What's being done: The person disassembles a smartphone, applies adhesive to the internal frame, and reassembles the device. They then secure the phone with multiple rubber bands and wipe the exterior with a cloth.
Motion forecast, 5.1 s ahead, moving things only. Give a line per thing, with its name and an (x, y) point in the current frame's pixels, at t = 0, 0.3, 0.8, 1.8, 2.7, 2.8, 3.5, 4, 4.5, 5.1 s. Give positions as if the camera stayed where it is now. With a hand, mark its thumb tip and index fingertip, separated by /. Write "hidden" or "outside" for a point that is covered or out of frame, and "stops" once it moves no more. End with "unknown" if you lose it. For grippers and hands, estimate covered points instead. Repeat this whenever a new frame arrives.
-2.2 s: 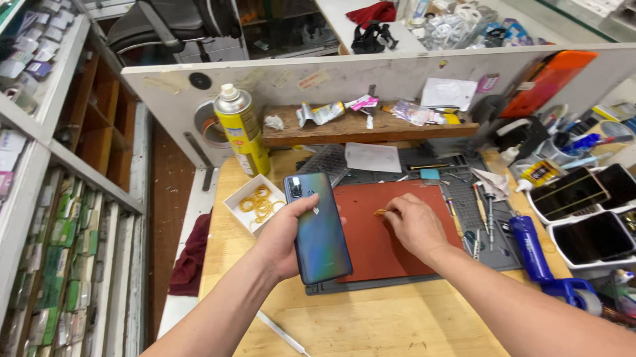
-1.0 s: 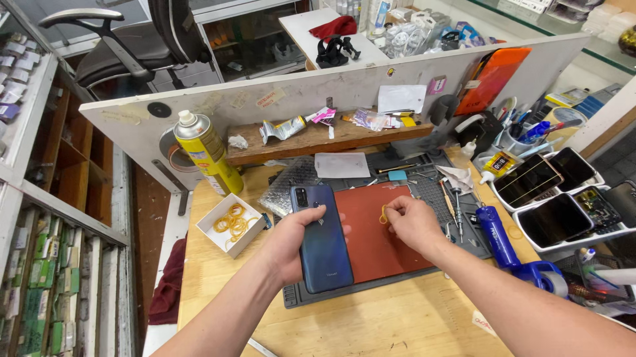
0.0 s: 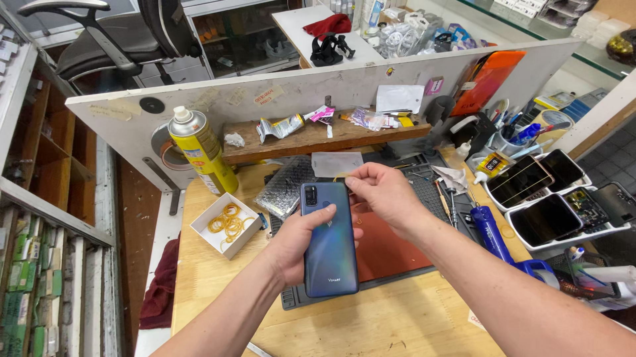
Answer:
blue smartphone: (329, 239) (330, 231) (316, 203) (327, 216) (213, 276) (208, 274) (225, 273) (253, 254) (323, 237) (351, 243)
yellow rubber band: (341, 178) (343, 166) (329, 181) (329, 204) (200, 282) (196, 280) (212, 279) (242, 260) (312, 241) (340, 246)
yellow rubber band: hidden hidden hidden hidden hidden hidden (228, 208) (247, 193) (332, 162) (347, 179)
left hand: (332, 205)/(350, 213) (335, 196)/(353, 205) (300, 170)/(322, 174) (286, 199)/(297, 199) (194, 235)/(203, 233) (188, 234)/(199, 231) (212, 233)/(220, 230) (240, 211)/(250, 206) (317, 195)/(316, 171) (345, 196)/(350, 179)
right hand: (349, 180)/(346, 183) (348, 170)/(346, 173) (356, 209)/(358, 217) (365, 215)/(359, 206) (233, 221)/(234, 220) (234, 224)/(236, 221) (236, 209)/(240, 205) (252, 194)/(253, 195) (333, 160)/(335, 161) (354, 180)/(354, 182)

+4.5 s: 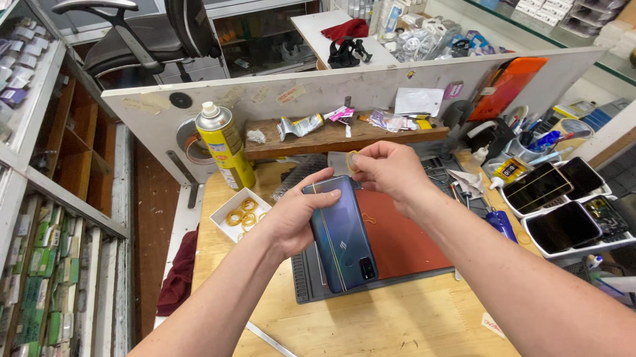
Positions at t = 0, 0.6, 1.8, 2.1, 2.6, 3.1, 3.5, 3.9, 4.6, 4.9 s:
blue smartphone: (340, 235) (368, 242) (356, 205) (372, 198) (372, 215) (350, 220) (308, 231) (312, 239) (330, 247) (327, 248)
yellow rubber band: (329, 238) (357, 244) (358, 195) (370, 211) (372, 228) (346, 228) (296, 236) (301, 237) (320, 238) (316, 239)
yellow rubber band: (352, 162) (366, 179) (352, 213) (372, 189) (372, 205) (354, 211) (315, 228) (321, 241) (339, 252) (336, 253)
yellow rubber band: (369, 219) (369, 219) (369, 219) (369, 219) (369, 219) (369, 219) (369, 219) (350, 192) (353, 185) (350, 189)
left hand: (336, 193)/(335, 170) (364, 195)/(369, 179) (316, 181)/(326, 177) (322, 182)/(337, 167) (322, 198)/(337, 183) (307, 195)/(328, 200) (297, 205)/(300, 204) (316, 201)/(322, 204) (349, 219)/(341, 186) (348, 217)/(352, 201)
right hand: (353, 160)/(354, 160) (373, 179)/(372, 182) (402, 207)/(403, 200) (418, 197)/(413, 182) (415, 205)/(404, 195) (387, 223)/(381, 220) (370, 215)/(365, 204) (354, 191)/(356, 195) (358, 179)/(355, 191) (353, 188)/(350, 198)

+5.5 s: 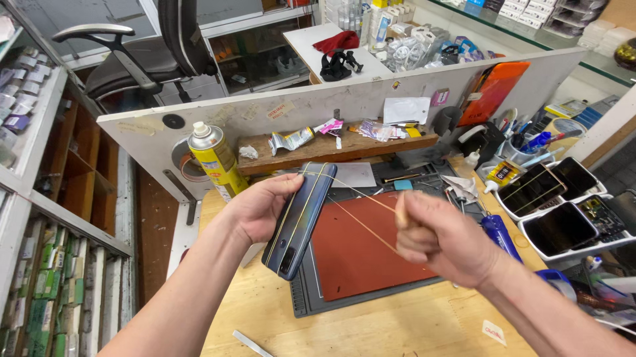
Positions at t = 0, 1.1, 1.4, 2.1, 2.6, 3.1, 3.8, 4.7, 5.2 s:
blue smartphone: (299, 220) (315, 239) (319, 240) (191, 258) (186, 247) (200, 240) (321, 215) (351, 189) (387, 239)
yellow rubber band: (286, 217) (304, 237) (309, 238) (181, 261) (175, 252) (190, 244) (308, 216) (338, 185) (377, 230)
yellow rubber band: (302, 221) (325, 240) (331, 242) (202, 254) (194, 243) (210, 236) (327, 214) (359, 191) (394, 245)
yellow rubber band: (358, 206) (326, 193) (332, 196) (183, 220) (167, 215) (184, 206) (321, 174) (375, 149) (431, 208)
yellow rubber band: hidden hidden hidden (229, 229) (243, 219) (246, 215) hidden (389, 199) (398, 215)
left hand: (301, 177)/(310, 180) (315, 197)/(316, 197) (321, 210)/(326, 206) (194, 244)/(200, 242) (175, 237)/(190, 237) (195, 231)/(206, 224) (318, 208)/(326, 206) (354, 177)/(363, 179) (394, 222)/(404, 228)
right hand: (416, 197)/(420, 226) (351, 200)/(348, 191) (353, 198)/(343, 190) (243, 231)/(241, 227) (250, 218)/(250, 219) (249, 211)/(252, 212) (338, 234)/(333, 238) (435, 216)/(414, 239) (426, 132)/(388, 128)

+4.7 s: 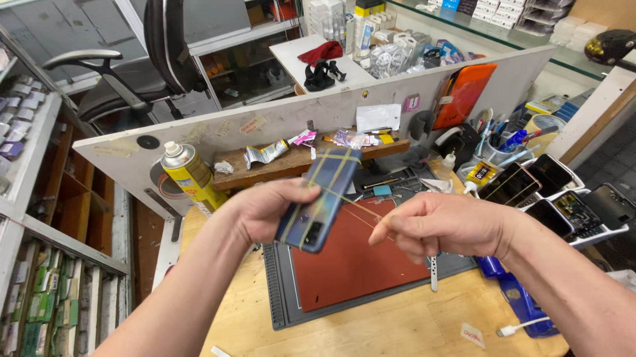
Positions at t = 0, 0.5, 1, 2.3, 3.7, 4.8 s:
blue smartphone: (318, 198) (353, 247) (345, 234) (355, 202) (368, 249) (181, 278)
yellow rubber band: (305, 195) (343, 238) (334, 229) (343, 204) (372, 244) (191, 272)
yellow rubber band: (326, 200) (359, 252) (353, 239) (364, 200) (360, 254) (171, 285)
yellow rubber band: (338, 158) (393, 214) (371, 194) (343, 163) (344, 222) (194, 312)
yellow rubber band: (356, 206) (361, 222) (350, 225) (353, 191) (367, 242) (182, 275)
left hand: (319, 187)/(330, 188) (357, 230)/(370, 234) (350, 212)/(361, 215) (330, 190)/(351, 186) (238, 187)/(289, 185) (170, 267)/(178, 258)
right hand: (400, 221)/(383, 244) (380, 140)/(349, 137) (362, 177)/(364, 169) (375, 180)/(372, 199) (379, 233)/(377, 234) (227, 237)/(218, 235)

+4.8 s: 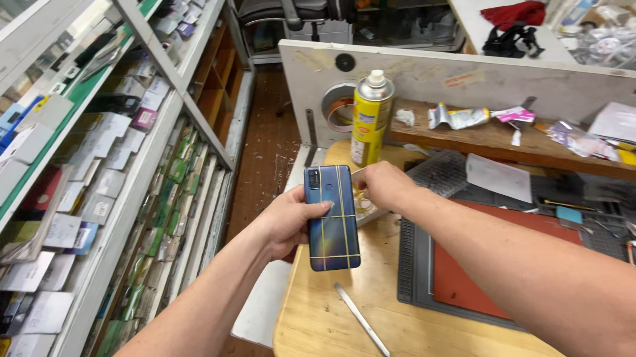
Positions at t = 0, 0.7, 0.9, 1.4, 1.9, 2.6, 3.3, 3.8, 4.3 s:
blue smartphone: (332, 218) (376, 231) (425, 246) (543, 281) (575, 277) (585, 341) (550, 273) (544, 294) (466, 278)
yellow rubber band: (343, 217) (389, 234) (439, 253) (557, 295) (589, 284) (586, 354) (569, 282) (563, 304) (478, 286)
yellow rubber band: (322, 220) (368, 228) (417, 241) (536, 273) (562, 268) (588, 323) (539, 267) (535, 290) (460, 273)
yellow rubber band: (335, 256) (364, 269) (401, 280) (507, 311) (561, 327) (522, 344) (540, 319) (536, 340) (453, 309)
yellow rubber band: (334, 216) (376, 232) (423, 249) (535, 285) (572, 276) (567, 336) (550, 268) (543, 291) (466, 276)
yellow rubber band: hidden (399, 177) (444, 189) (542, 215) outside (631, 295) (560, 222) (551, 245) (479, 244)
left hand: (329, 204)/(333, 197) (376, 192)/(384, 200) (426, 207)/(428, 214) (526, 236)/(518, 206) (526, 201)/(527, 205) (570, 283)/(587, 286) (519, 206)/(515, 209) (517, 230)/(515, 232) (461, 234)/(453, 234)
right hand: (370, 193)/(359, 187) (401, 177)/(403, 172) (446, 182)/(444, 185) (537, 203)/(528, 206) outside outside/(558, 251) (601, 243)/(592, 227) (592, 244)/(574, 250) outside

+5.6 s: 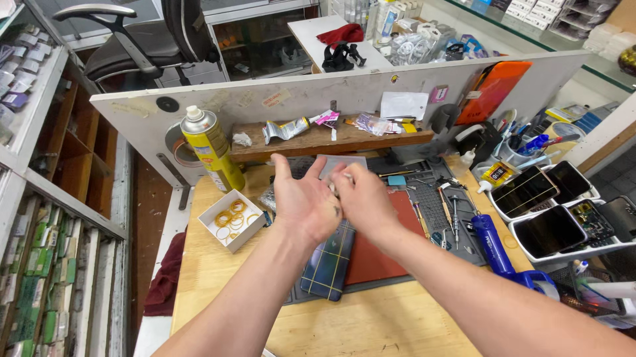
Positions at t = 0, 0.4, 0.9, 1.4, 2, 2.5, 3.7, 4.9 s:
blue smartphone: (329, 258) (329, 258) (329, 258) (329, 258) (329, 258) (331, 254) (358, 233) (340, 237)
yellow rubber band: (339, 260) (339, 260) (339, 260) (339, 260) (339, 260) hidden (367, 231) hidden
yellow rubber band: (319, 258) (319, 258) (319, 258) (319, 258) (319, 258) hidden (348, 234) hidden
yellow rubber band: (321, 285) (321, 285) (321, 285) (321, 285) (321, 285) (325, 286) (363, 269) hidden
yellow rubber band: (330, 254) (330, 254) (330, 254) (330, 254) (330, 254) hidden (359, 234) hidden
yellow rubber band: hidden hidden (332, 222) (332, 222) (332, 222) (337, 224) (352, 197) (326, 225)
small white wiping cloth: (336, 178) (265, 178) (163, 102) (160, 103) (328, 135) (351, 222) (374, 205) (357, 235)
left hand: (276, 154)/(327, 156) (278, 182)/(276, 180) (199, 140)/(201, 133) (221, 199)/(225, 200) (288, 243)/(285, 237) (347, 270)/(319, 222) (349, 219)/(353, 217) (331, 238)/(330, 232)
right hand: (337, 174)/(338, 180) (278, 186)/(273, 174) (193, 106)/(183, 95) (194, 110)/(192, 106) (339, 133)/(339, 126) (349, 216)/(353, 216) (377, 195)/(371, 192) (352, 225)/(343, 217)

